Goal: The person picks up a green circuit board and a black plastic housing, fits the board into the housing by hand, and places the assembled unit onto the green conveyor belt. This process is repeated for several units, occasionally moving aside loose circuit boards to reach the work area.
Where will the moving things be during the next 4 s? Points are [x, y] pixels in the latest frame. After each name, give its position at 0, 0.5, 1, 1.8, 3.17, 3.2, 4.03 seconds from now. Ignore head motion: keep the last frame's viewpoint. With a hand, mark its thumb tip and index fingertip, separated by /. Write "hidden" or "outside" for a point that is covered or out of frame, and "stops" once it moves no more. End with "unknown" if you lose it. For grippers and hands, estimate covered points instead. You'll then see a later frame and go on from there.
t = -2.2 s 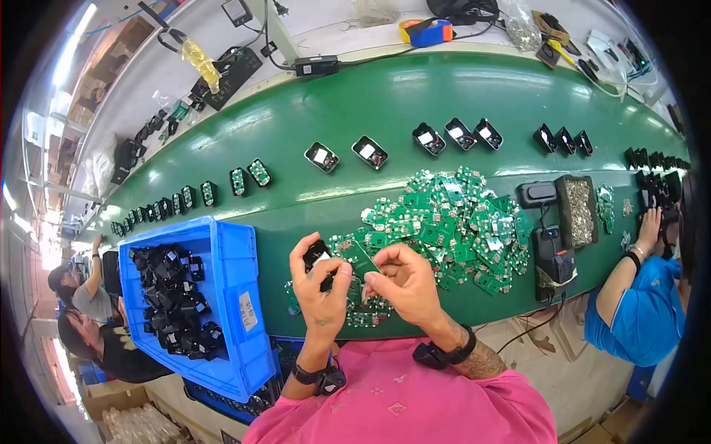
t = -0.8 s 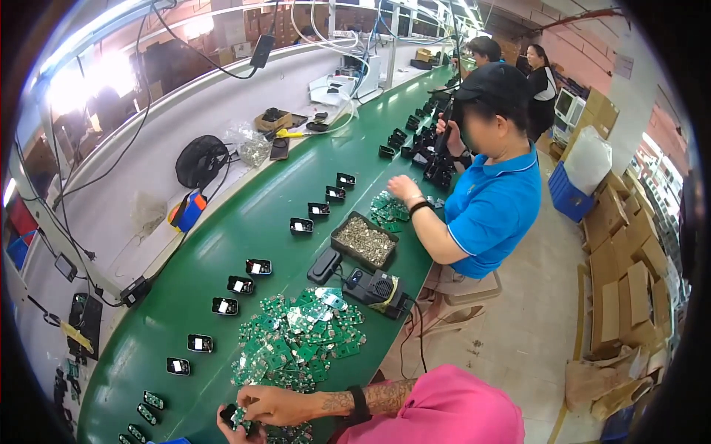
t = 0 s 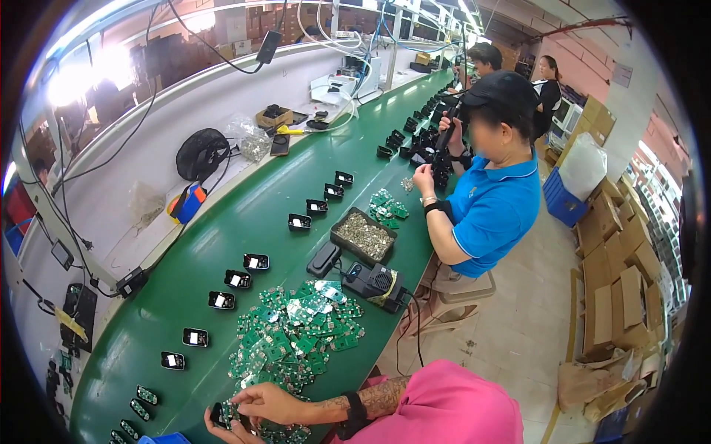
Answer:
left hand: [234, 417]/[211, 407] [250, 412]/[227, 404] [249, 411]/[224, 400] [268, 419]/[239, 396] [263, 410]/[239, 391] [261, 409]/[237, 390] [247, 414]/[230, 402]
right hand: [240, 410]/[233, 403] [248, 411]/[242, 409] [252, 412]/[247, 409] [272, 410]/[270, 409] [260, 400]/[271, 402] [260, 401]/[271, 403] [252, 404]/[268, 403]

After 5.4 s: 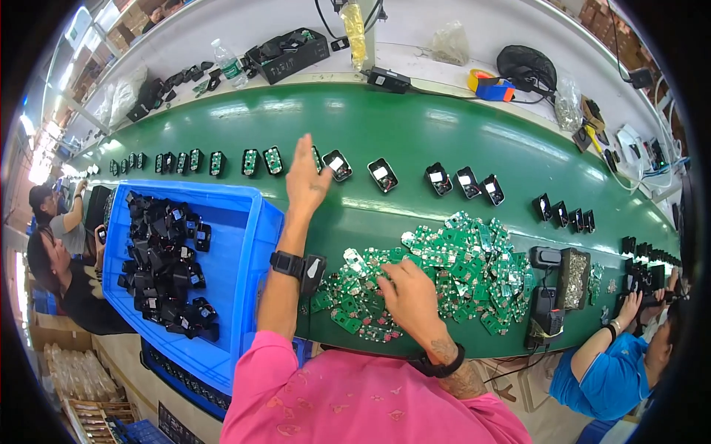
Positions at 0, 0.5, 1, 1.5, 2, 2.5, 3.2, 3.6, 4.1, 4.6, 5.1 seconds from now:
black plastic housing: [315, 161] [301, 164] stops
green circuit board: [315, 159] [301, 163] stops
black plastic housing: [338, 166] [333, 179] [351, 286] [373, 299] [373, 295] [383, 300] [381, 275] [384, 271] [384, 267] [390, 271] [381, 268]
left hand: [324, 166]/[303, 137] [342, 191]/[329, 167] [360, 296]/[364, 278] [378, 305]/[378, 294] [379, 293]/[377, 285] [387, 294]/[393, 295] [382, 293]/[377, 257] [382, 288]/[378, 255] [379, 289]/[381, 253] [377, 299]/[396, 266] [381, 294]/[380, 256]
right hand: [384, 282]/[384, 265] [355, 275]/[364, 262] [392, 267]/[384, 255] [387, 274]/[387, 267] [396, 293]/[388, 279] [407, 287]/[400, 277] [403, 297]/[387, 276] [391, 294]/[382, 288] [395, 292]/[396, 289] [397, 299]/[397, 296] [399, 287]/[400, 285]

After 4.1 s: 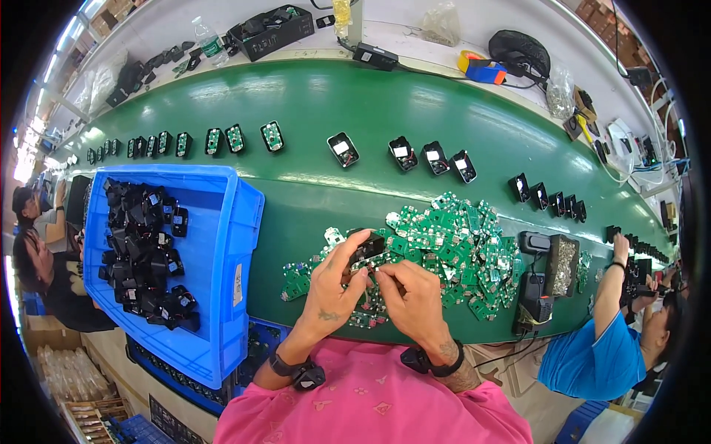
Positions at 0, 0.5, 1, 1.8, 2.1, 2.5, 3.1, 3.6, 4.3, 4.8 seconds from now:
black plastic housing: [369, 249] [375, 252] [366, 250] [368, 264] [370, 261] [369, 268] [368, 264] [290, 167] [273, 140] [273, 140]
green circuit board: [370, 266] [383, 265] [371, 266] [365, 280] [364, 273] [368, 268] [368, 264] [289, 166] [273, 139] [273, 139]
black plastic housing: [342, 150] [342, 150] [342, 150] [342, 150] [342, 150] [342, 150] [342, 150] [342, 150] [306, 146] [341, 234]
left hand: [363, 272]/[365, 233] [362, 283]/[381, 248] [365, 277]/[364, 237] [371, 271]/[372, 243] [361, 269]/[370, 236] [357, 278]/[364, 243] [360, 265]/[364, 242] [288, 165]/[287, 154] [326, 168]/[306, 129] [357, 248]/[348, 201]
right hand: [381, 275]/[381, 272] [382, 283]/[382, 279] [385, 270]/[386, 268] [378, 283]/[382, 287] [375, 278]/[381, 285] [375, 267]/[385, 280] [377, 261]/[376, 238] [370, 250]/[375, 232] [333, 252]/[345, 237] [363, 261]/[367, 242]

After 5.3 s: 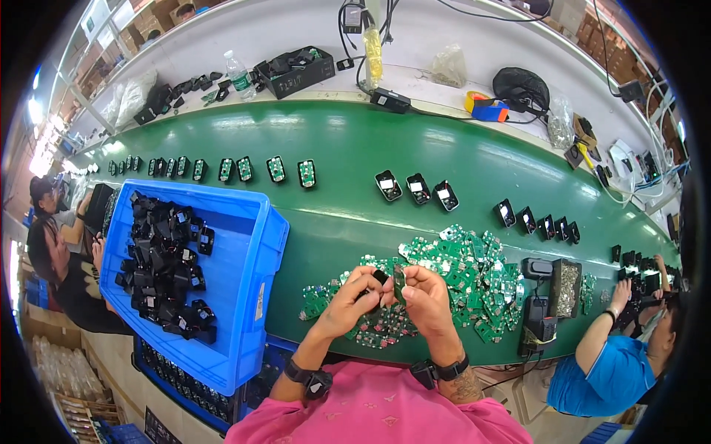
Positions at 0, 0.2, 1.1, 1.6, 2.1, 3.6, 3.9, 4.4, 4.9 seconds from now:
black plastic housing: [373, 283] [369, 282] [391, 283] [386, 278] [382, 277] [398, 294] [393, 288] [404, 277] [420, 295]
green circuit board: [399, 282] [412, 276] [387, 294] [384, 288] [382, 291] [389, 299] [377, 289] [381, 272] [405, 295]
left hand: [376, 303]/[380, 292] [373, 286]/[372, 289] [377, 295]/[381, 265] [375, 294]/[382, 265] [377, 294]/[379, 256] [370, 315]/[371, 272] [372, 305]/[355, 254] [383, 286]/[368, 242] [378, 292]/[386, 256]
right hand: [405, 289]/[398, 274] [409, 288]/[410, 273] [382, 311]/[389, 289] [392, 293]/[387, 286] [397, 303]/[399, 304] [389, 300]/[391, 302] [377, 297]/[378, 302] [370, 293]/[374, 300] [401, 304]/[396, 315]

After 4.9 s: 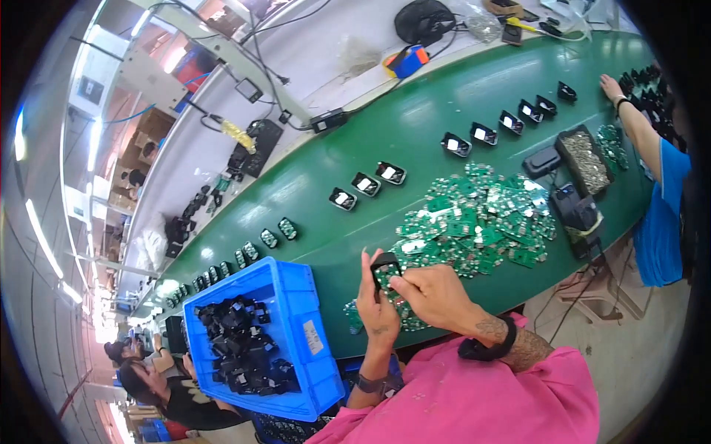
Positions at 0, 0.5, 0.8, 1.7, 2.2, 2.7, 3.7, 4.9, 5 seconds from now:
black plastic housing: [386, 270] [377, 270] [378, 270] [324, 237] [302, 212] [277, 224] stops
green circuit board: [387, 275] [376, 269] [376, 267] [319, 233] [295, 209] [282, 222] stops
black plastic housing: [343, 199] [343, 199] [343, 199] [343, 199] [343, 199] [347, 239] [377, 263] [381, 267] [386, 266]
green circuit board: hidden hidden hidden hidden hidden [397, 255] [387, 277] [392, 275] [393, 275]
left hand: [382, 284]/[365, 252] [374, 281]/[366, 263] [374, 279]/[369, 263] [321, 239]/[316, 229] [330, 212]/[300, 200] [347, 239]/[348, 224] [396, 276]/[369, 249] [394, 283]/[375, 256] [397, 284]/[380, 256]
right hand: [396, 283]/[406, 294] [387, 277]/[407, 289] [388, 274]/[386, 258] [387, 253]/[385, 233] [395, 274]/[396, 255] [403, 249]/[405, 250] [393, 265]/[406, 277] [396, 268]/[391, 270] [396, 267]/[392, 272]

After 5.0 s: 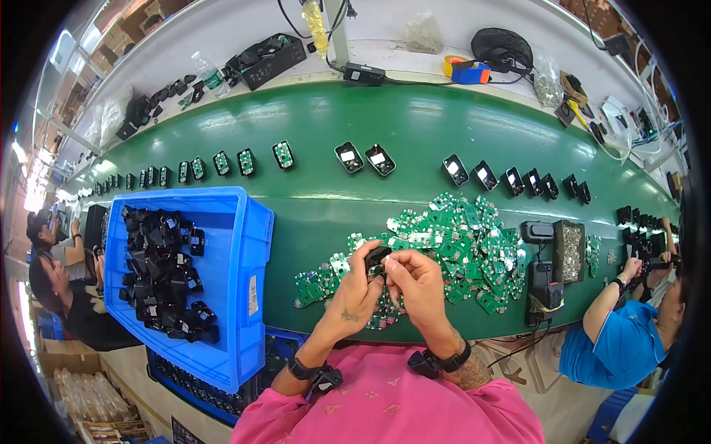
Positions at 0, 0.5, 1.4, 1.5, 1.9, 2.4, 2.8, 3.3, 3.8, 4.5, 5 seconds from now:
black plastic housing: [377, 259] [376, 265] [379, 273] [380, 273] [384, 269] [374, 267] [370, 272] [377, 251] [380, 250] [380, 255] [381, 257]
green circuit board: [379, 270] [378, 279] [383, 285] [383, 285] [386, 281] [377, 277] [389, 269] [377, 265] [383, 261] stops
left hand: [376, 279]/[371, 244] [371, 288]/[374, 246] [376, 296]/[378, 257] [377, 296]/[378, 257] [378, 291]/[378, 256] [383, 292]/[378, 250] [381, 285]/[385, 251] [370, 273]/[372, 230] [366, 268]/[373, 233] [370, 270]/[374, 239] [372, 263]/[376, 239]
right hand: [388, 265]/[381, 267] [389, 289]/[393, 289] [394, 295]/[397, 296] [394, 295]/[396, 296] [390, 288]/[396, 290] [393, 272]/[394, 272] [392, 267]/[397, 283] [379, 272]/[381, 286] [389, 264]/[394, 274] [391, 260]/[395, 267] [387, 261]/[389, 236]

